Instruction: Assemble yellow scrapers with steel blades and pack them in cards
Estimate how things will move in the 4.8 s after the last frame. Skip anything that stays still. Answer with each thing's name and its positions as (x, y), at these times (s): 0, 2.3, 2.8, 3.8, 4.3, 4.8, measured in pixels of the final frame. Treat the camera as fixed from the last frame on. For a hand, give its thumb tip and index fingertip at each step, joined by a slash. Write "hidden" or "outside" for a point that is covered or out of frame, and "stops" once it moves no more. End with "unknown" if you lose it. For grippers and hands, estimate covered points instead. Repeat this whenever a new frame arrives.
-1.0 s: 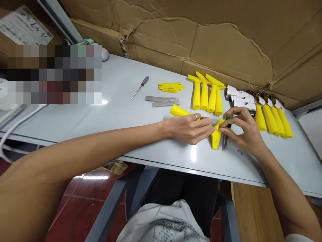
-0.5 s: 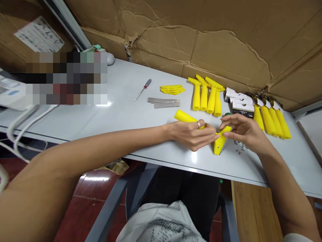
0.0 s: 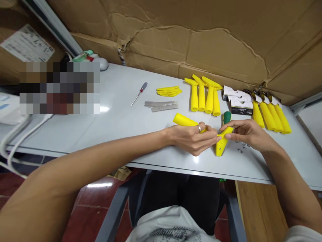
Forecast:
yellow scraper with steel blade: (205, 130) (198, 128) (193, 134) (194, 137) (195, 133) (200, 129)
small metal screw: hidden (235, 134) (216, 121) (214, 128) (216, 130) (213, 133)
left hand: (212, 140)/(217, 136) (214, 131)/(211, 125) (216, 135)/(210, 132) (216, 135)/(212, 131) (214, 133)/(212, 131) (209, 132)/(198, 132)
right hand: (223, 137)/(218, 131) (236, 136)/(236, 137) (218, 125)/(216, 124) (217, 130)/(215, 130) (215, 136)/(216, 122) (212, 134)/(216, 134)

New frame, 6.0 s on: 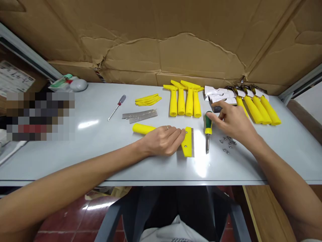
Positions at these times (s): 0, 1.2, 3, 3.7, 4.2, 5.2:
green and yellow screwdriver: (208, 130) (212, 109) (207, 114) (201, 112) (203, 114) (204, 113)
left hand: (181, 135)/(185, 135) (187, 134)/(187, 131) stops
right hand: (207, 115)/(210, 108) (206, 114)/(228, 85) (217, 114)/(230, 90) (208, 114)/(218, 85) (214, 113)/(218, 86) (224, 104)/(222, 85)

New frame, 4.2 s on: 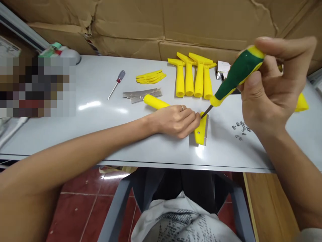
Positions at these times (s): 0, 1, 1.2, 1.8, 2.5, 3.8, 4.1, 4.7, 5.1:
yellow scraper with steel blade: (179, 116) (177, 114) (177, 115) (181, 115) (183, 112) (188, 112) stops
green and yellow screwdriver: (229, 85) (228, 86) (229, 83) (231, 80) (249, 75) (235, 92) (243, 74) (238, 75) (232, 79)
small metal screw: hidden hidden hidden hidden (222, 108) (253, 122) (246, 111) (204, 105) (205, 107)
left hand: (198, 117)/(196, 115) (196, 117)/(195, 115) (196, 115)/(196, 113) (198, 117)/(201, 112) (200, 121)/(203, 108) (196, 114)/(203, 109) (199, 116)/(200, 112) stops
right hand: (245, 85)/(256, 41) (264, 69)/(258, 44) (245, 76)/(259, 37) (228, 91)/(268, 25) (251, 67)/(270, 48) (230, 75)/(225, 74) (241, 55)/(240, 61) (224, 89)/(270, 37) (218, 95)/(258, 44)

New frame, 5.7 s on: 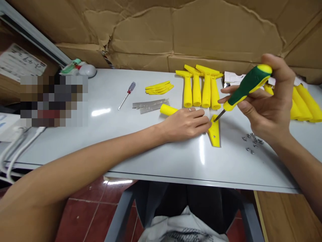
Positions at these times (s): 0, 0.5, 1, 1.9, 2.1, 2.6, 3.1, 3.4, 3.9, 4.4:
green and yellow screwdriver: (240, 95) (246, 97) (246, 97) (245, 95) (246, 96) (241, 96) (241, 95) (245, 98) (257, 97) (246, 95)
right hand: (233, 112)/(266, 62) (220, 110)/(261, 74) unknown

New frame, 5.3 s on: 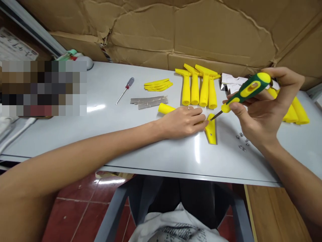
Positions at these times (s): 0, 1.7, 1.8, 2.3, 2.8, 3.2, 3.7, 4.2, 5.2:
green and yellow screwdriver: (238, 97) (237, 95) (233, 94) (222, 98) (220, 102) (220, 105) (230, 108) (234, 109) (227, 121)
left hand: (203, 125)/(206, 122) (205, 127)/(206, 123) (203, 126)/(205, 122) (205, 129)/(206, 125) (205, 129)/(208, 125) (205, 130)/(209, 125) (204, 128)/(207, 125) (202, 124)/(212, 123) (208, 131)/(209, 121)
right hand: (222, 113)/(265, 73) (233, 104)/(264, 67) (233, 105)/(262, 69) (233, 107)/(260, 62) (229, 115)/(253, 73) (224, 114)/(254, 71) unknown

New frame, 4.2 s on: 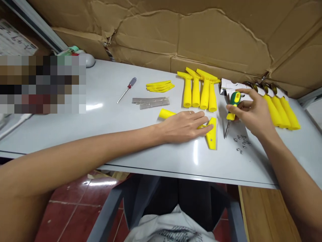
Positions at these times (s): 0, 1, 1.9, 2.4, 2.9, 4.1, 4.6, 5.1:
yellow scraper with steel blade: (193, 124) (195, 124) (193, 127) (205, 128) (208, 122) (200, 66) (199, 67) (217, 90)
green and yellow screwdriver: (232, 112) (226, 124) stops
black and white packaging card: hidden (242, 104) (241, 109) (240, 108) (249, 101) (233, 86) (233, 95) (225, 117)
left hand: (201, 126)/(211, 125) (207, 133)/(208, 123) (213, 115)/(207, 116) (219, 109)/(209, 108) (213, 100)/(200, 97) (189, 44)/(170, 61) (183, 46)/(168, 61) (215, 68)/(183, 78)
right hand: (223, 108)/(234, 93) (238, 112)/(233, 92) (229, 114)/(232, 96) (232, 115)/(231, 93) (259, 89)/(241, 91) (248, 91)/(240, 98) (233, 104)/(237, 94) (221, 128)/(221, 105)

